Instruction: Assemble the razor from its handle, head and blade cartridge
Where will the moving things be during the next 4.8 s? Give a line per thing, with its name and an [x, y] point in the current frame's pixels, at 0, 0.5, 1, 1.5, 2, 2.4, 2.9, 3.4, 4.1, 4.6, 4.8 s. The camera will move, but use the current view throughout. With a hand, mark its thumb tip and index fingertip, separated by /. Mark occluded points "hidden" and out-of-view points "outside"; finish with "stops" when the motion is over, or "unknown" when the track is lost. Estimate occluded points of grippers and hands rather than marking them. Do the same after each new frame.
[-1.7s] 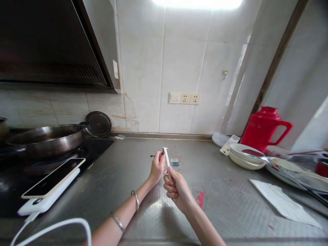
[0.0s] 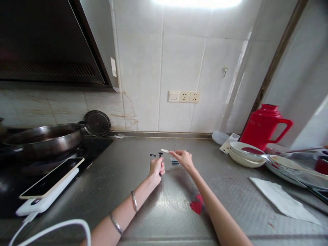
black and silver razor handle: [160, 162] [162, 163] [161, 163] [160, 160] [158, 157] [158, 157] [158, 157] [160, 158] [160, 157] [157, 155] [161, 156]
white toothbrush: [171, 152] [171, 153] [171, 154] [178, 147] [172, 170] [171, 174] stops
dark razor head cartridge: [175, 161] [175, 161] [175, 161] [175, 161] [175, 161] [175, 161] [175, 161] [174, 161] [175, 161] [168, 152] [168, 151]
right hand: [171, 151]/[173, 157] [172, 152]/[174, 158] [172, 153]/[174, 159] [178, 150]/[176, 153] [171, 164]/[172, 167] [171, 167]/[172, 169] [176, 155]/[175, 157] [176, 161]/[174, 162] [178, 159]/[176, 161] [172, 152]/[168, 151] [172, 150]/[169, 149]

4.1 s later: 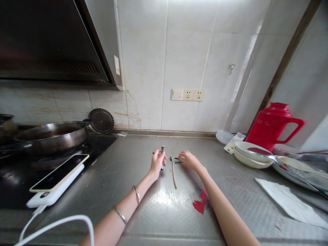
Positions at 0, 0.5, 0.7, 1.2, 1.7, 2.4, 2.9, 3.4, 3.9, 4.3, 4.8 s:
black and silver razor handle: [162, 156] [160, 153] [164, 154] [169, 155] [169, 156] [170, 156] [169, 156] [169, 155] [168, 154] [168, 153] [162, 155]
dark razor head cartridge: [177, 159] [171, 150] [171, 149] [170, 147] [169, 148] [169, 149] [169, 148] [168, 148] [168, 147] [168, 146] [161, 142]
left hand: [166, 152]/[164, 153] [165, 151]/[164, 154] [166, 153]/[168, 155] [172, 158]/[172, 158] [172, 158]/[172, 158] [173, 158]/[172, 159] [173, 157]/[172, 158] [172, 157]/[172, 158] [171, 156]/[171, 156] [171, 155]/[171, 154] [162, 147]/[165, 145]
right hand: [181, 158]/[179, 160] [175, 151]/[171, 150] [174, 149]/[171, 148] [174, 148]/[172, 147] [173, 149]/[171, 148] [173, 149]/[171, 148] [173, 149]/[171, 148] [172, 149]/[170, 148] [173, 148]/[170, 147] [174, 147]/[171, 145] [168, 153]/[168, 158]

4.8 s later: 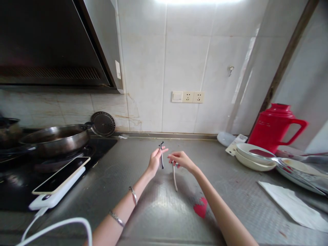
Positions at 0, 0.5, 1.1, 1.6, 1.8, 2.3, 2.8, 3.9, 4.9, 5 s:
black and silver razor handle: [162, 157] [162, 157] [169, 167] stops
dark razor blade cartridge: [156, 156] [156, 156] [156, 156] [156, 156] [156, 156] [156, 156] [156, 156] [166, 154] [169, 151] [169, 151]
dark razor head cartridge: [161, 144] [163, 143] [167, 158] stops
left hand: [162, 149]/[165, 148] [162, 150]/[166, 150] [152, 154]/[154, 149] [153, 155]/[155, 150] [153, 155]/[155, 150] [151, 154]/[153, 150] [159, 157]/[153, 156] [167, 160]/[166, 153] [168, 156]/[169, 155] [168, 155]/[169, 155]
right hand: [168, 156]/[168, 161] [162, 159]/[167, 167] [170, 168]/[171, 170] [169, 171]/[171, 171] [168, 171]/[171, 171] [167, 169]/[171, 172] [179, 156]/[181, 162] [173, 154]/[171, 154] [172, 152]/[170, 151] [173, 151]/[170, 151]

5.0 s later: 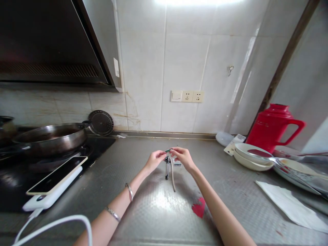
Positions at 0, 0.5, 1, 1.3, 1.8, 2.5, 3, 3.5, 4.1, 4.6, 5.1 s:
dark razor blade cartridge: [168, 151] [167, 153] [168, 154] [168, 156] [178, 159] [178, 162] stops
left hand: [167, 155]/[167, 154] [166, 155]/[166, 156] [166, 155]/[166, 159] [166, 156]/[166, 160] [168, 165]/[163, 170] [171, 169]/[166, 172] [170, 170]/[167, 171] [170, 169]/[166, 171] [170, 168]/[165, 171] [169, 165]/[164, 168] [168, 164]/[164, 168]
right hand: [171, 151]/[169, 150] [170, 152]/[168, 153] [170, 154]/[169, 152] [170, 156]/[169, 155] [182, 159]/[181, 158] [180, 162]/[180, 161] stops

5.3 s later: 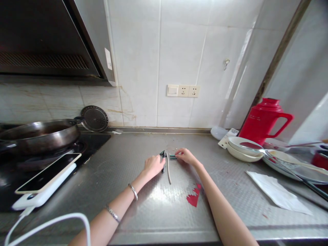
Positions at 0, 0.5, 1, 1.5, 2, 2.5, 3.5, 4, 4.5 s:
black and silver razor handle: [163, 162] [163, 162] [164, 160] [165, 153] [195, 156] [198, 155] [200, 160] stops
white toothbrush: [169, 168] [169, 168] [169, 168] [169, 168] [169, 168] [168, 165] [208, 155] [207, 161] [207, 161]
dark razor head cartridge: [162, 153] [162, 153] [163, 152] [164, 143] [190, 147] [193, 150] stops
left hand: [164, 158]/[160, 162] [165, 163]/[160, 165] [164, 163]/[161, 166] [167, 157]/[164, 159] [170, 167]/[165, 169] [168, 165]/[166, 168] [168, 160]/[168, 156] [171, 161]/[172, 153] [170, 159]/[171, 151]
right hand: [177, 156]/[175, 156] [179, 151]/[177, 152] [174, 152]/[172, 153] [164, 151]/[164, 150] [194, 154]/[193, 153] [197, 154]/[197, 154] [203, 150]/[203, 152] [202, 155]/[202, 156] [196, 153]/[196, 155]

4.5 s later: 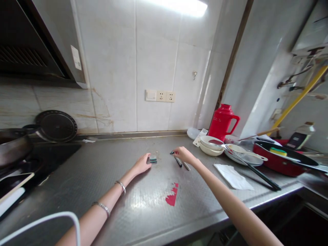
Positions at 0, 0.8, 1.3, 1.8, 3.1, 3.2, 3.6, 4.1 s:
clear plastic cartridge case: [153, 160] [159, 163] [188, 153] [187, 156] stops
left hand: [150, 164]/[151, 155] [156, 168]/[154, 156] [151, 164]/[152, 159] [152, 165]/[153, 162] [124, 165]/[123, 165] [124, 166]/[122, 164] [123, 168]/[120, 163] [123, 170]/[120, 164]
right hand: [174, 155]/[174, 157] [162, 169]/[159, 160] [191, 157]/[188, 151] [190, 160]/[185, 153] [163, 164]/[161, 161] stops

